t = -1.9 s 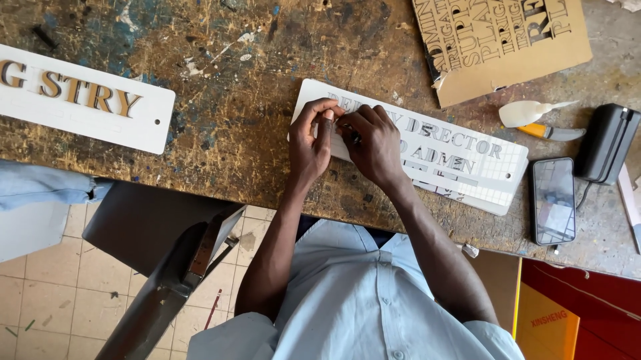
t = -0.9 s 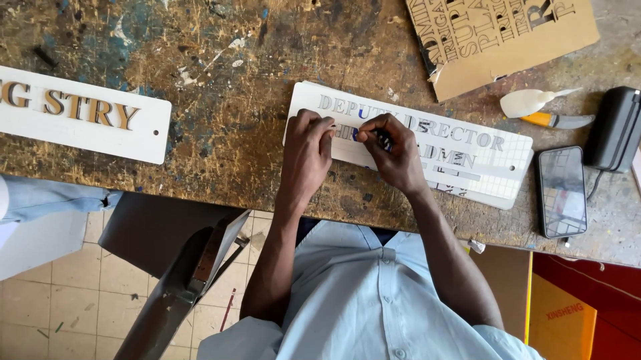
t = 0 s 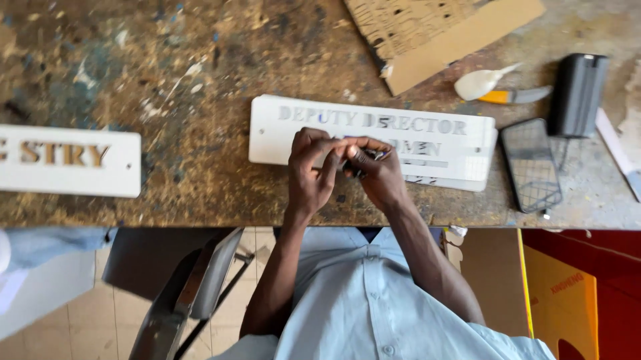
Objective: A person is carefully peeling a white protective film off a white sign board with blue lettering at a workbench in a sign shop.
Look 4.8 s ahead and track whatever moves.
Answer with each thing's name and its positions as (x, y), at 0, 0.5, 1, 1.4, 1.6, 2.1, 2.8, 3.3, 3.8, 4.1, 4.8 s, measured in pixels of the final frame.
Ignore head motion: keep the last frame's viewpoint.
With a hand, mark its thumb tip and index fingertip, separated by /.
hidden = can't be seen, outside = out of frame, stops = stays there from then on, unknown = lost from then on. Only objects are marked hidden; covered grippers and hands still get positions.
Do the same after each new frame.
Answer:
crumpled wad of film scraps: (367, 163) (480, 158) (537, 102) (536, 65) stops
left hand: (341, 146)/(345, 144) (387, 155)/(399, 143) (381, 149)/(391, 142) (378, 150)/(386, 143) (377, 150)/(385, 144) (372, 151)/(381, 143) (270, 143)/(277, 122) (279, 145)/(285, 129) stops
right hand: (347, 150)/(342, 147) (511, 124)/(499, 140) (584, 73)/(569, 91) (579, 35)/(582, 18) (585, 49)/(584, 51) (555, 81)/(550, 75) (325, 148)/(319, 142) (313, 140)/(311, 143) (298, 138)/(300, 145) (314, 132)/(314, 142) (314, 130)/(310, 139)

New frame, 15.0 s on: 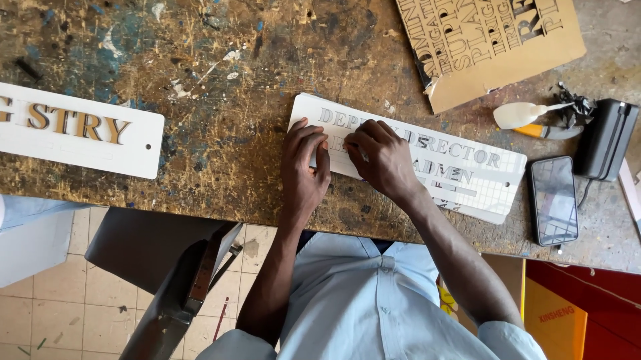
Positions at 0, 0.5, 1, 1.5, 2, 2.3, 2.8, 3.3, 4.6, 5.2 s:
left hand: (324, 143)/(328, 139) (324, 144)/(327, 139) (323, 144)/(327, 140) (324, 144)/(327, 140) (324, 145)/(327, 140) (332, 148)/(334, 146) (349, 139)/(345, 138) (337, 130)/(340, 127) stops
right hand: (346, 142)/(349, 143) (347, 140)/(350, 142) (349, 140)/(351, 136) (354, 135)/(351, 134) (352, 139)/(353, 141) (368, 136)/(365, 138) (370, 138)/(361, 139) (355, 147)/(352, 151) (364, 143)/(353, 147) (363, 144)/(354, 143)

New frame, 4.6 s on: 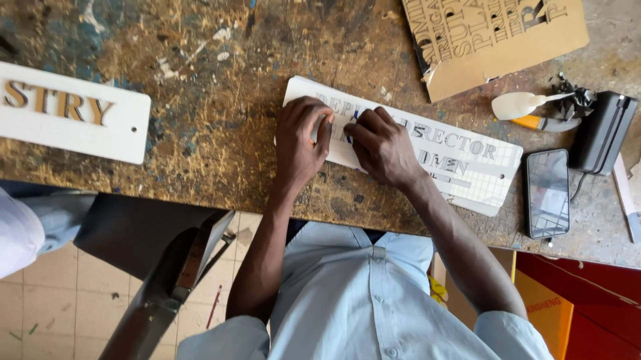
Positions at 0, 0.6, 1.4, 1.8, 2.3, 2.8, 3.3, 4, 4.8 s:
small blue-black film scrap: (350, 138) (350, 136) (354, 137) (353, 136) (352, 134) (359, 142) (364, 137) (361, 135) (371, 141)
right hand: (358, 130)/(346, 133) (357, 131)/(348, 129) (363, 129)/(359, 132) (360, 130)/(355, 131) (357, 132)/(351, 131) (357, 140)/(358, 142) (375, 137)/(368, 131) (361, 128)/(360, 131) (374, 138)/(374, 139)

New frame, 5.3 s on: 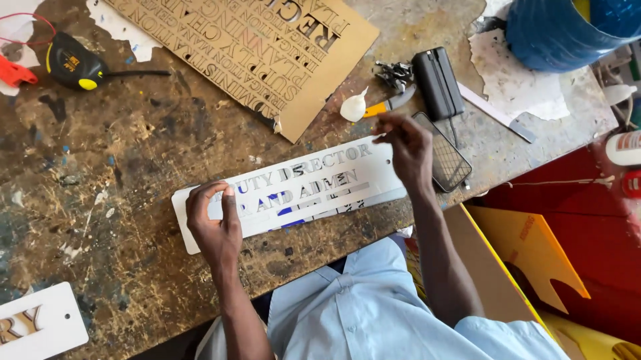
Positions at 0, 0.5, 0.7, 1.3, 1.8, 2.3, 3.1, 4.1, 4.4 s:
white lettered sign board: (290, 193) (290, 191) (285, 190) (267, 194) (261, 197) (262, 197) (271, 195) (278, 191) (272, 193)
left hand: (227, 192)/(226, 187) (228, 194)/(229, 191) (218, 194)/(219, 190) (200, 200)/(202, 194) (200, 201)/(203, 195) (203, 202)/(205, 195) (207, 200)/(212, 194) stops
right hand: (383, 127)/(380, 117) (378, 119)/(390, 109) (313, 153)/(307, 151) (249, 200)/(241, 208) (243, 202)/(237, 210) (240, 206)/(234, 206) (327, 139)/(322, 149) (263, 199)/(258, 199) (260, 200)/(254, 205)

